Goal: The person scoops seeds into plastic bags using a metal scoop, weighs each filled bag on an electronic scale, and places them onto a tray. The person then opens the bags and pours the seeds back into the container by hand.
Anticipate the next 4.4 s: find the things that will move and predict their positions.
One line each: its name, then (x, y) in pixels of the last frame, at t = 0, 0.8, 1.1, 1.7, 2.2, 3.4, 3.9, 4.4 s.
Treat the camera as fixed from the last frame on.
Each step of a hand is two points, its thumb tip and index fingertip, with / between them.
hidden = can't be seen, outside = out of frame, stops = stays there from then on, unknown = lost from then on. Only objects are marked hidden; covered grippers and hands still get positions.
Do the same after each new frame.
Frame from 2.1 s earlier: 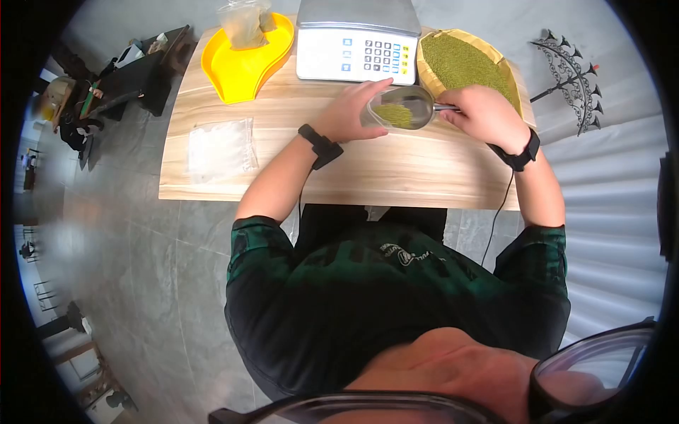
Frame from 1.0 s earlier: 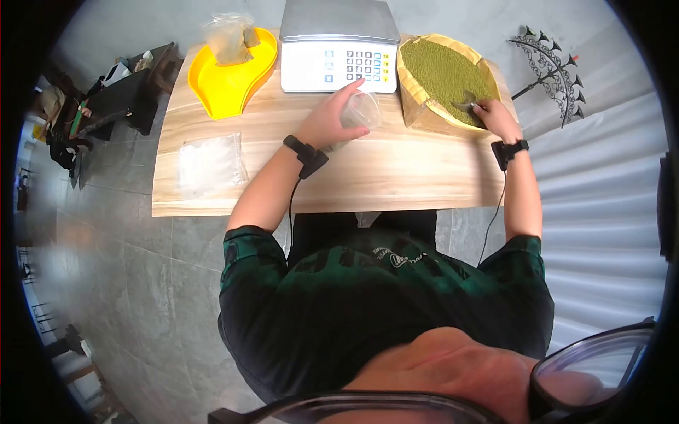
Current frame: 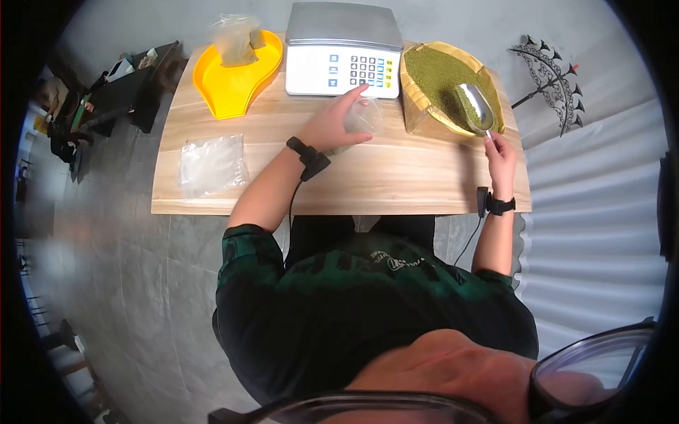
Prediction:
metal scoop: (476, 109) (390, 119) (415, 118) (450, 105) (477, 113) (392, 120) (415, 108) (460, 107)
left hand: (365, 135)/(365, 84) (367, 140)/(370, 90) (366, 139)/(367, 87) (365, 138)/(369, 107) (367, 137)/(362, 112) (369, 142)/(361, 112) (364, 133)/(353, 102) (362, 130)/(341, 110)
right hand: (485, 138)/(485, 133) (419, 127)/(418, 120) (447, 137)/(444, 127) (464, 108)/(467, 109) (488, 138)/(488, 134) (420, 130)/(418, 121) (440, 130)/(437, 122) (469, 109)/(481, 104)

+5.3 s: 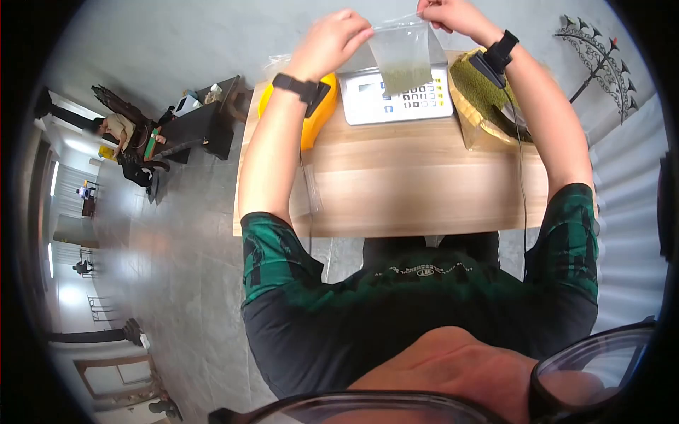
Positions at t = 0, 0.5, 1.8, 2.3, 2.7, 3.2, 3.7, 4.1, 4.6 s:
clear plastic zip bag: (402, 56) (383, 23) (385, 25) stops
left hand: (371, 34)/(366, 31) (362, 9)/(361, 6) (424, 118)/(421, 122) (421, 116)/(419, 122) (420, 116)/(420, 122) (422, 117)/(421, 120) (429, 120)/(427, 120) (436, 130)/(433, 127) (381, 13)/outside
right hand: (423, 14)/(422, 20) outside/(403, 3) (421, 116)/(412, 117) (418, 120)/(414, 123) (420, 119)/(414, 121) (421, 119)/(415, 122) (426, 113)/(410, 114) (419, 116)/(403, 123) (411, 125)/(411, 132)

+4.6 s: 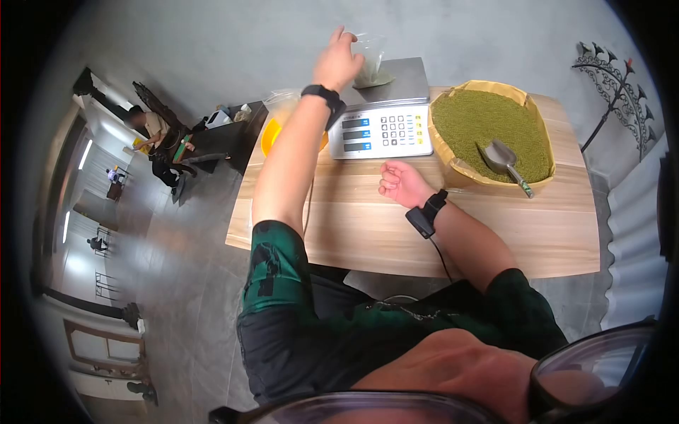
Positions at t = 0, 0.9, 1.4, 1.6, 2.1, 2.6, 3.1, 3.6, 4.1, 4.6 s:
clear plastic zip bag: (369, 64) (299, 102) (283, 127) (282, 121) (279, 126) stops
clear plastic zip bag: (273, 215) (273, 215) (273, 215) (273, 215) (273, 215) (273, 215) (274, 212) (357, 182) (371, 181) (371, 185)
left hand: (356, 53)/(353, 39) (275, 86)/(278, 88) (264, 117)/(264, 118) (264, 114)/(266, 115) (286, 189)/(273, 198) (298, 215)/(284, 218) (290, 217)/(286, 222) (371, 186)/(367, 192) (376, 184)/(368, 185) (381, 204)/(379, 165)
right hand: (387, 163)/(385, 170) (385, 163)/(384, 171) (385, 164)/(383, 171) (385, 163)/(383, 171) (385, 164)/(382, 170) (385, 165)/(382, 172) (384, 164)/(382, 172) (380, 170)/(375, 174) (383, 175)/(378, 172) (381, 182)/(373, 178)

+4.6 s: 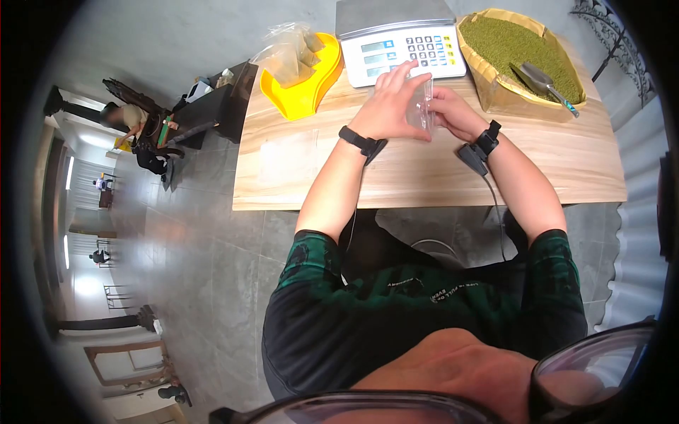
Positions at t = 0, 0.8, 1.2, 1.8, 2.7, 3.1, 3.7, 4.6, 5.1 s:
metal scoop: (538, 77) (538, 78) (537, 78) (522, 68) (555, 62) (487, 85) (447, 104) (549, 80) (546, 78)
clear plastic zip bag: (418, 104) (411, 102) (408, 107) (405, 108) (405, 106) (403, 110) (399, 119) (402, 112) (401, 111)
left hand: (430, 126)/(427, 79) (426, 122)/(422, 75) (426, 121)/(413, 90) (426, 122)/(418, 83) (431, 122)/(421, 71) (429, 124)/(422, 77) (431, 128)/(419, 95) (428, 121)/(413, 91) (427, 120)/(409, 91)
right hand: (423, 103)/(413, 100) (512, 59)/(520, 57) (557, 94)/(566, 96) (525, 69)/(532, 71) (567, 92)/(567, 93) (512, 112)/(510, 106) (472, 111)/(477, 104) (562, 88)/(566, 88) (554, 87)/(559, 90)

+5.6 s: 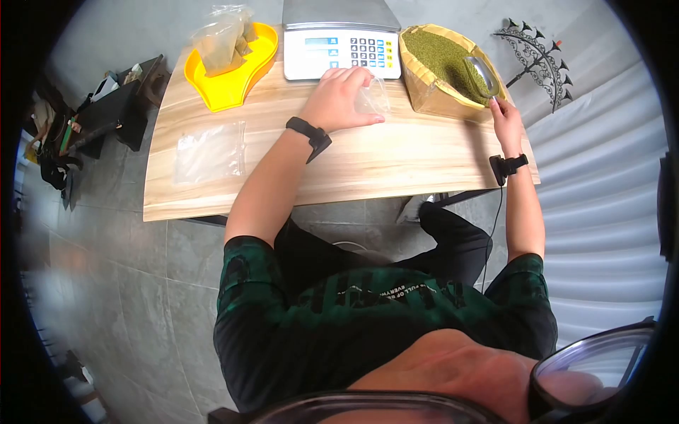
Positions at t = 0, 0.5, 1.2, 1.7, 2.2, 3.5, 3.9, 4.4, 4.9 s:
metal scoop: (481, 78) (444, 83) (395, 104) (414, 104) (467, 83) (474, 78) (413, 106) (391, 102) (476, 78)
right hand: (490, 101)/(492, 100) (463, 114)/(460, 110) (428, 110)/(433, 105) (446, 114)/(444, 107) (476, 90)/(481, 91) (486, 102)/(486, 101) (442, 123)/(439, 119) (424, 106)/(430, 102) (503, 90)/(502, 88)

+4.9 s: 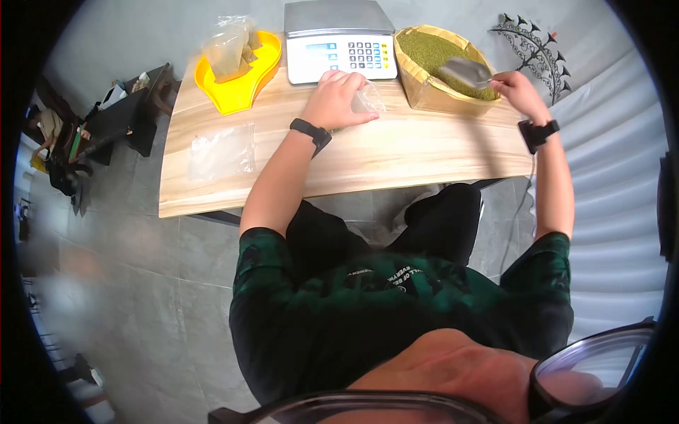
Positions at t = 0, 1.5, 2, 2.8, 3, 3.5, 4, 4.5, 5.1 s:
metal scoop: (467, 73) (464, 77) (390, 101) (384, 94) (438, 70) (464, 64) (473, 81) (477, 75) (398, 102)
right hand: (492, 83)/(493, 81) (478, 101)/(477, 99) (421, 113)/(418, 107) (419, 95)/(420, 92) (465, 78)/(465, 78) (466, 65)/(470, 66) (486, 90)/(488, 91) (486, 96)/(486, 94) (425, 121)/(423, 114)

